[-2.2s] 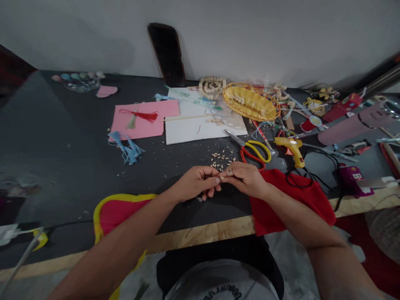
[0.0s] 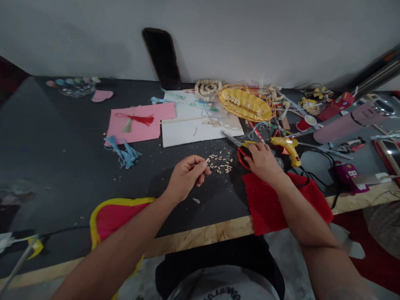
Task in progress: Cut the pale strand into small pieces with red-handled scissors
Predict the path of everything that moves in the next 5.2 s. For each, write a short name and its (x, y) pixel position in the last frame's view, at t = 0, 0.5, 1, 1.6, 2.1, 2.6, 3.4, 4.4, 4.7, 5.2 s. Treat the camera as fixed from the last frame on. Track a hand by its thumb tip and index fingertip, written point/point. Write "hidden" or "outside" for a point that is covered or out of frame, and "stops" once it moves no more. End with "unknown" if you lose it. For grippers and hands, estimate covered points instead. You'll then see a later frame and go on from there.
red and yellow handled scissors: (242, 148) (237, 148) (223, 169) (222, 170) (222, 170) (223, 171) stops
short pale strand: (208, 161) (204, 157) (205, 163) (206, 164) (206, 166) (207, 170) hidden hidden hidden hidden
left hand: (208, 163)/(206, 168) (206, 159)/(204, 162) (207, 164)/(205, 163) (208, 165)/(205, 165) (208, 166)/(205, 166) (210, 170)/(207, 171) (210, 172)/(207, 173) (211, 173)/(206, 174) (211, 173)/(206, 174) (213, 174)/(208, 179)
right hand: (247, 156)/(244, 146) (237, 162)/(241, 138) (221, 190)/(219, 156) (220, 190)/(217, 159) (219, 186)/(217, 159) (219, 191)/(217, 160) (219, 191)/(217, 162) (219, 190)/(217, 161) (219, 188)/(217, 160) (220, 194)/(217, 163)

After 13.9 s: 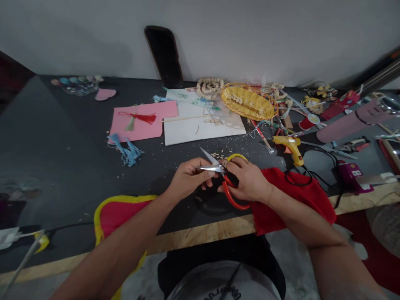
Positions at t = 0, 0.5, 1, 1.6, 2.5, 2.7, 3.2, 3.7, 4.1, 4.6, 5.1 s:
red and yellow handled scissors: (225, 172) (225, 172) (224, 176) (225, 174) (225, 172) (225, 175) (225, 177) (228, 179) (244, 150) (246, 148) (244, 151)
short pale strand: hidden hidden hidden hidden hidden hidden hidden (214, 173) (199, 154) (193, 147) (193, 147)
left hand: (217, 172)/(212, 174) (216, 174)/(213, 175) (217, 172)/(213, 176) (218, 173)/(213, 177) (217, 172)/(212, 174) (218, 175)/(214, 177) (217, 172)/(213, 178) (217, 172)/(216, 178) (202, 156)/(201, 159) (195, 149)/(195, 148) unknown
right hand: (218, 190)/(219, 164) (219, 191)/(218, 162) (218, 194)/(217, 168) (218, 194)/(217, 163) (218, 192)/(218, 162) (218, 196)/(217, 163) (218, 193)/(218, 169) (221, 194)/(216, 170) (243, 157)/(246, 139) (246, 157)/(246, 146) (215, 152)/(214, 149)

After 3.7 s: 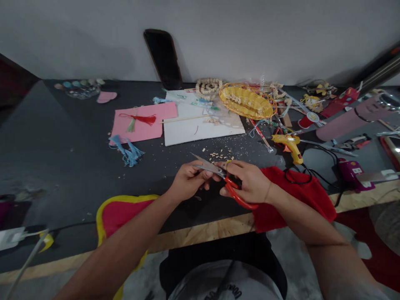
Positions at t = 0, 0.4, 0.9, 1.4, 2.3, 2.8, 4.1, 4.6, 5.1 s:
red and yellow handled scissors: (226, 177) (243, 149) (244, 147) (242, 149) (242, 149) (245, 147) (219, 166) (221, 165) (221, 161)
short pale strand: (213, 172) (198, 154) (192, 147) (193, 147) (193, 148) (199, 151) (202, 160) stops
left hand: (216, 171)/(216, 177) (201, 156)/(200, 158) (194, 149)/(194, 148) unknown
right hand: (220, 193)/(215, 169) (243, 156)/(245, 138) (245, 156)/(245, 145) (215, 151)/(214, 149) (237, 151)/(234, 150) (246, 156)/(250, 144) (226, 178)/(218, 157) (228, 174)/(220, 158) (228, 173)/(221, 152)

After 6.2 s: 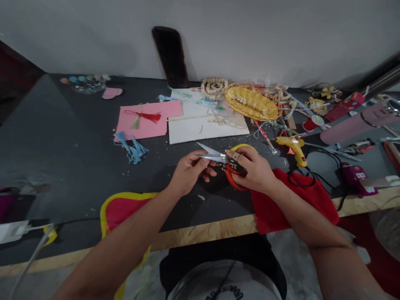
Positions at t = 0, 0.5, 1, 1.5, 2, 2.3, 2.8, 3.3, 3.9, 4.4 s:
red and yellow handled scissors: (227, 161) (227, 161) (235, 150) (244, 148) (248, 147) stops
short pale strand: (209, 157) (210, 158) (210, 155) (208, 153) (207, 152) (211, 156) (220, 165) (222, 169) stops
left hand: (211, 158)/(210, 158) (213, 159)/(211, 160) (213, 159)/(212, 157) (212, 157)/(212, 153) (212, 156)/(210, 152) (215, 159)/(213, 156) (223, 168)/(222, 166) (226, 173)/(222, 174) stops
right hand: (232, 171)/(227, 152) (232, 170)/(228, 152) (238, 162)/(236, 144) (247, 157)/(246, 144) (230, 162)/(227, 160) (227, 161)/(227, 162) (229, 164)/(226, 166) (225, 170)/(226, 168) (225, 173)/(222, 173) (225, 172)/(225, 174)

